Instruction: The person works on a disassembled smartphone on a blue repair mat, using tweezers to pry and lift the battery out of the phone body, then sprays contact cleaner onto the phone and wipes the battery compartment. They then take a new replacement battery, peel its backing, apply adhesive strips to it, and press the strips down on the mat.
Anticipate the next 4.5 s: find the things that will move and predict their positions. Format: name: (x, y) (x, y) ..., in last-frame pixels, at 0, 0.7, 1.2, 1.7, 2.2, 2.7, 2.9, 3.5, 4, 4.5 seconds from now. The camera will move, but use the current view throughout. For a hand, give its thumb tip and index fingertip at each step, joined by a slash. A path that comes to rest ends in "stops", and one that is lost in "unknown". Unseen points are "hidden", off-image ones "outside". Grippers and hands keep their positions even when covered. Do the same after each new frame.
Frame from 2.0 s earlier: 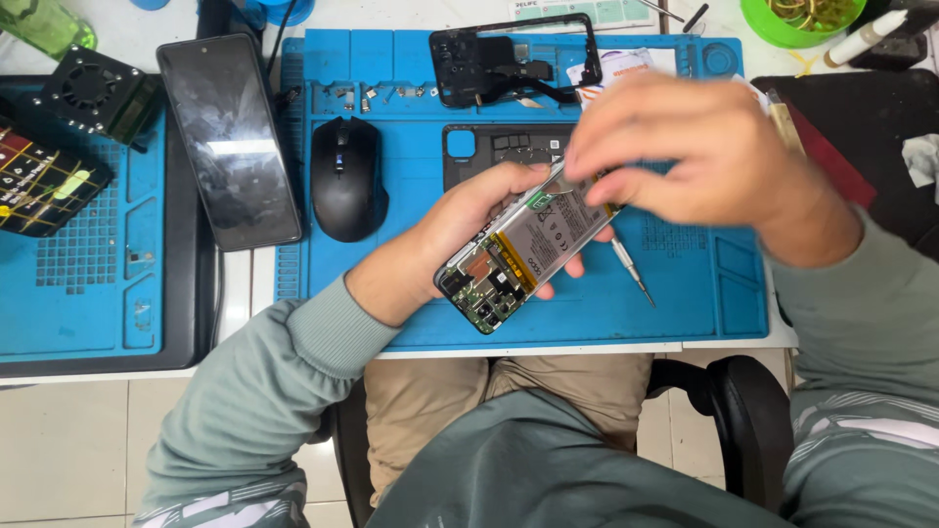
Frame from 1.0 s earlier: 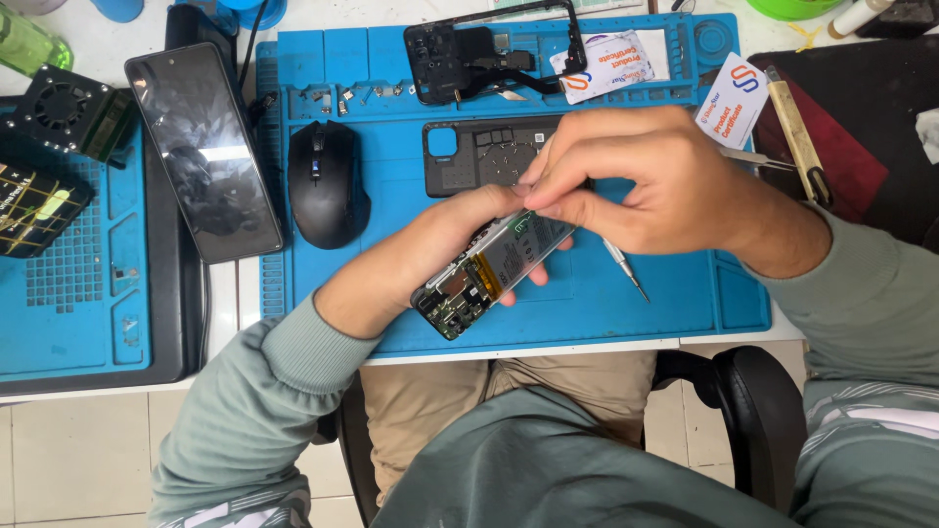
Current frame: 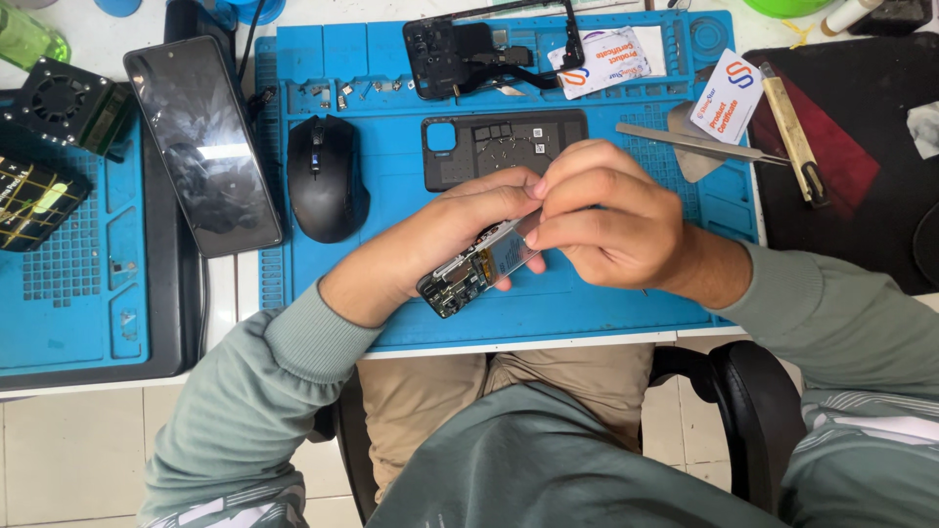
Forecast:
opened smartphone with exposed battery: (494, 257) (496, 252) (493, 256) (505, 252) (522, 222) (524, 199) (526, 201) (517, 230) (521, 225) (526, 225)
thin metal pry pick: (528, 224) (520, 219) (517, 219) hidden hidden hidden hidden (533, 263) (541, 252) (547, 248)
left hand: (531, 192)/(552, 208) (533, 188)/(557, 203) (529, 190)/(556, 203) (532, 187)/(561, 200) (567, 229)/(567, 182) (549, 211)/(551, 146) (543, 223)/(550, 132) (550, 211)/(538, 117) (544, 211)/(539, 115) (541, 205)/(536, 108)
right hand: (541, 227)/(540, 237) (533, 218)/(540, 207) (520, 226)/(531, 223) (527, 228)/(537, 209) (533, 223)/(565, 196) (541, 221)/(555, 224) (546, 219)/(547, 240) (540, 243)/(534, 237) (545, 223)/(537, 237) (550, 220)/(554, 248)

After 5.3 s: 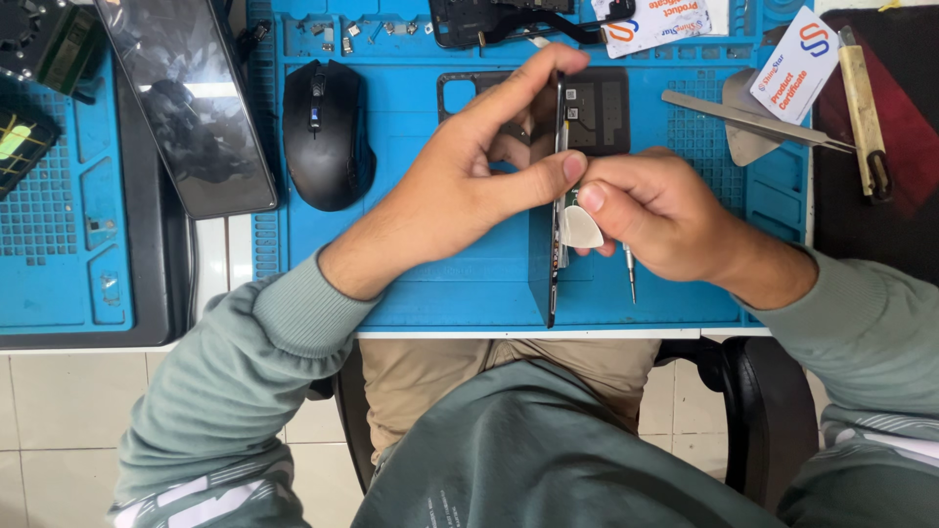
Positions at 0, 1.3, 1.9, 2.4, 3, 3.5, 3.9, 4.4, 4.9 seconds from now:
thin metal pry pick: (580, 227) (579, 229) (584, 232) (585, 238) (580, 245) (578, 258) (578, 259) (561, 268) (558, 269)
left hand: (575, 177)/(577, 70) (572, 163)/(576, 66) (578, 164)/(575, 79) (582, 164)/(582, 71) (573, 164)/(576, 75) (572, 167)/(573, 76) (571, 170)/(573, 76) (553, 187)/(563, 98) (543, 201)/(558, 103)
right hand: (587, 197)/(588, 234) (582, 185)/(594, 208) (614, 185)/(582, 204) (588, 202)/(582, 211) (570, 193)/(591, 225) (573, 194)/(594, 229) (576, 193)/(599, 231) (564, 203)/(587, 235) (565, 215)/(581, 233)

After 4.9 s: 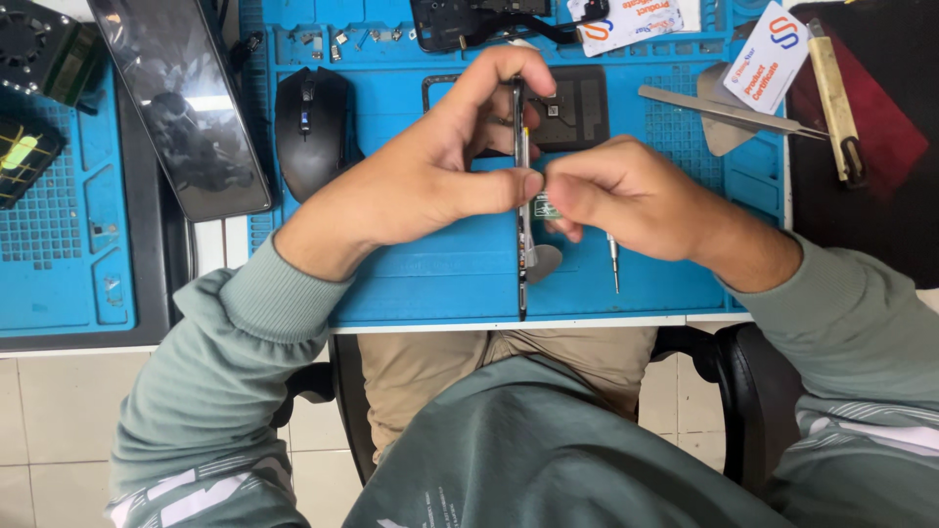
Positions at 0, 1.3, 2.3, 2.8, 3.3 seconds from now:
opened smartphone with exposed battery: (522, 202) (502, 243) (506, 241) (517, 163) (532, 168)
thin metal pry pick: (543, 261) hidden hidden (542, 129) hidden
left hand: (526, 196)/(537, 101) (517, 173)/(550, 217) (526, 140)/(579, 204) (439, 97)/(518, 118) (436, 156)/(488, 121)
right hand: (549, 209)/(567, 227) (529, 193)/(529, 169) (509, 204)/(508, 179) (558, 148)/(578, 133) (565, 137)/(582, 128)

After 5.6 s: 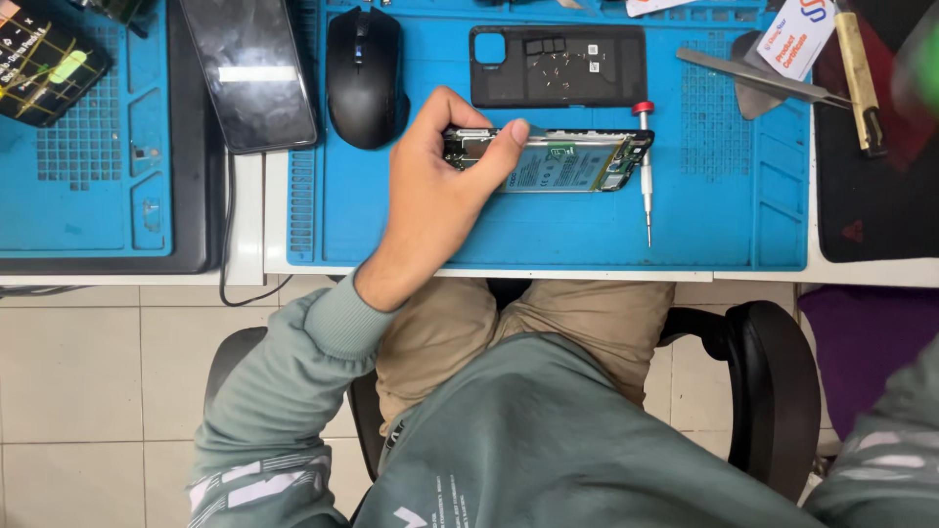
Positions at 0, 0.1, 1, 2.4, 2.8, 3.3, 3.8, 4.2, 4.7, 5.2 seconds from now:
opened smartphone with exposed battery: (546, 160) (546, 158) (547, 161) (527, 153) (526, 155) (525, 159) stops
green contact cleaner spray can: hidden hidden (631, 280) (680, 277) (651, 276) (658, 277) (662, 277) (673, 281) (674, 280) (657, 277)
thin metal pry pick: (531, 132) (534, 131) (539, 133) (517, 120) stops
left hand: (520, 131)/(482, 145) (522, 129)/(483, 141) (525, 133)/(486, 146) (502, 117)/(463, 132) (500, 115)/(463, 133) stops

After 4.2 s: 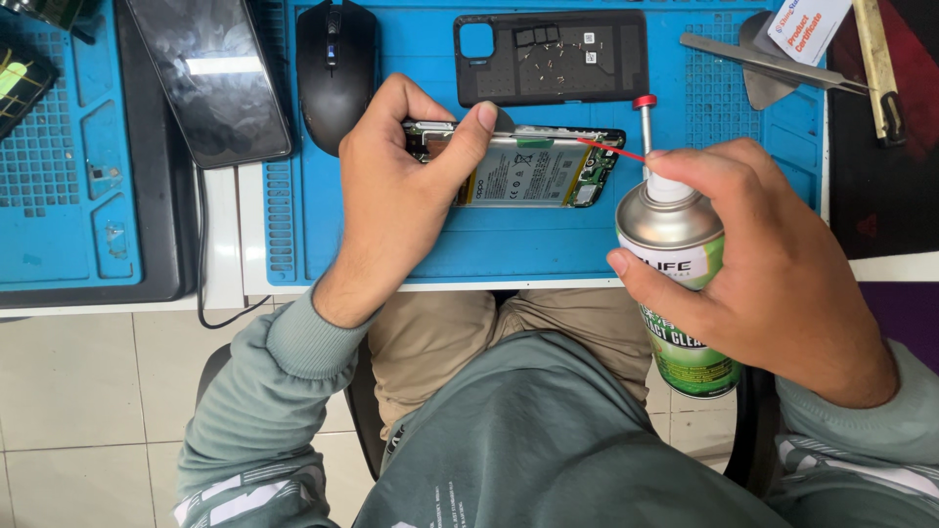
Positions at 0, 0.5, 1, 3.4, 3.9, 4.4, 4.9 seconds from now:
green contact cleaner spray can: (678, 285) (679, 284) (661, 283) (865, 144) stops
thin metal pry pick: (503, 122) (503, 122) (504, 120) (505, 115) (516, 125) (514, 124) (524, 134)
left hand: (488, 114)/(442, 139) (488, 114)/(442, 140) (488, 113)/(445, 139) (486, 111)/(446, 136) (501, 122)/(483, 123) (497, 123)/(484, 138) (506, 138)/(505, 129)
right hand: (622, 266)/(663, 161) (622, 266)/(665, 158) (602, 277)/(643, 162) unknown

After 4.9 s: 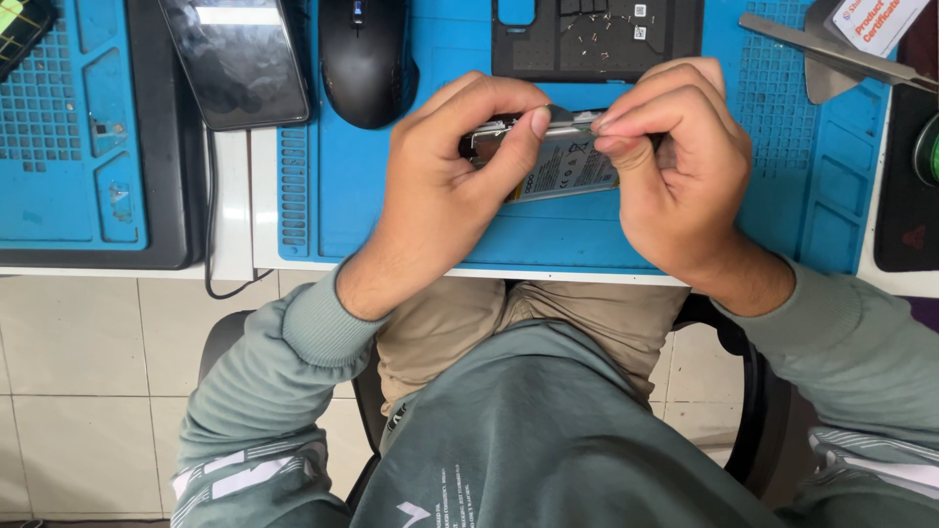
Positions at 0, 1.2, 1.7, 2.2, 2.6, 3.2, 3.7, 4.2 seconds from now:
opened smartphone with exposed battery: (558, 155) (578, 163) (591, 176) (577, 164) (562, 165) (555, 164) stops
green contact cleaner spray can: (927, 151) (927, 151) (835, 212) (756, 264) (697, 302) (671, 288) (669, 288) (688, 286)
left hand: (540, 119)/(540, 110) (560, 148)/(555, 129) (567, 172)/(544, 162) (555, 137)/(523, 141) (546, 124)/(507, 132) (542, 113)/(505, 127) stops
right hand: (590, 124)/(613, 131) (586, 143)/(588, 112) unknown

